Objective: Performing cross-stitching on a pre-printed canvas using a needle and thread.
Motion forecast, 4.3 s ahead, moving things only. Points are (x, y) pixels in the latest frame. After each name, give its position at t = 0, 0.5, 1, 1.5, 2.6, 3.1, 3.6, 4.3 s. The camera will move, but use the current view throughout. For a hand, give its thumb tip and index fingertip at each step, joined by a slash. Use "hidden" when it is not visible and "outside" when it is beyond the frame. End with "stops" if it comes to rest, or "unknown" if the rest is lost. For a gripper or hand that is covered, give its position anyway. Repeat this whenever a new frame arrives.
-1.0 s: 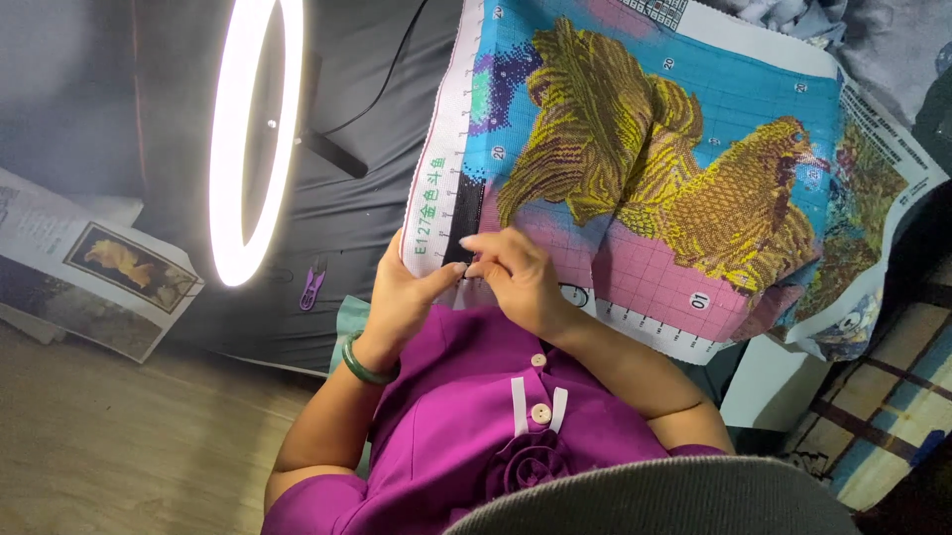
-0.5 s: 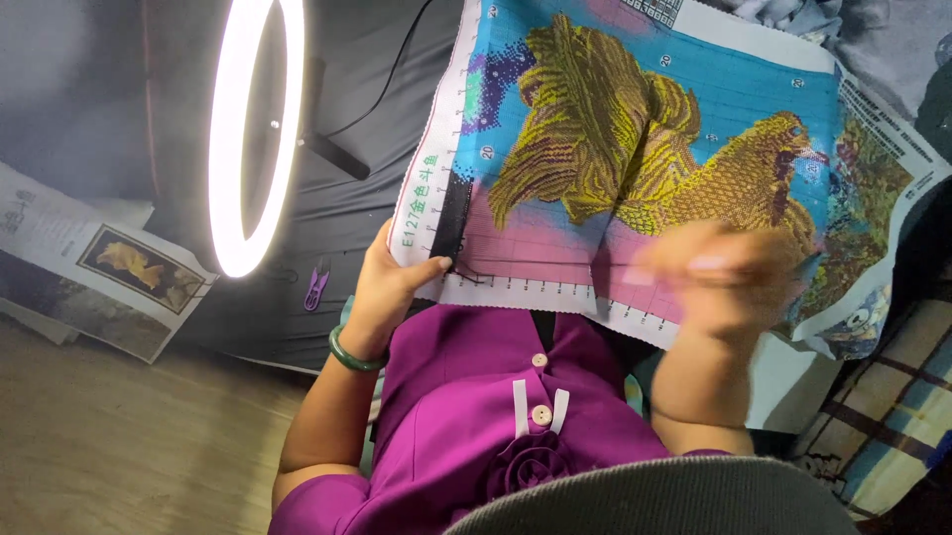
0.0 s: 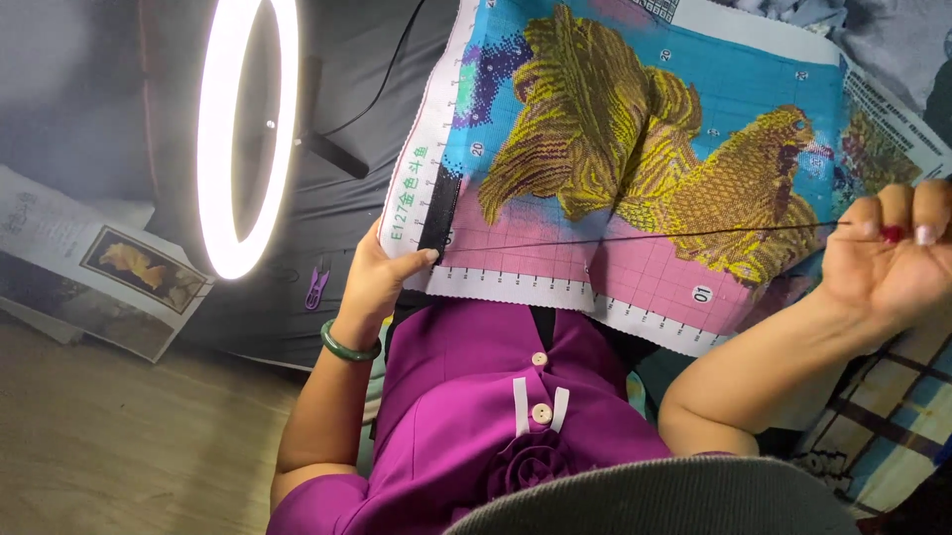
needle with black thread: (833, 224) (759, 234) (462, 256) (462, 255) (465, 259) (469, 264) (860, 235) (461, 254)
left hand: (437, 255)/(423, 212) (443, 254)/(440, 226) (453, 256)/(440, 239) (456, 255)/(443, 240) (463, 248)/(442, 227) (466, 258)/(446, 236) (448, 254)/(442, 220) (458, 246)/(444, 230)
right hand: outside/(936, 240) (872, 180)/(846, 192) (473, 259)/(467, 255) (476, 258)/(468, 256) (465, 252)/(475, 238) (468, 259)/(479, 276) (948, 215)/(921, 263) (478, 258)/(468, 251)

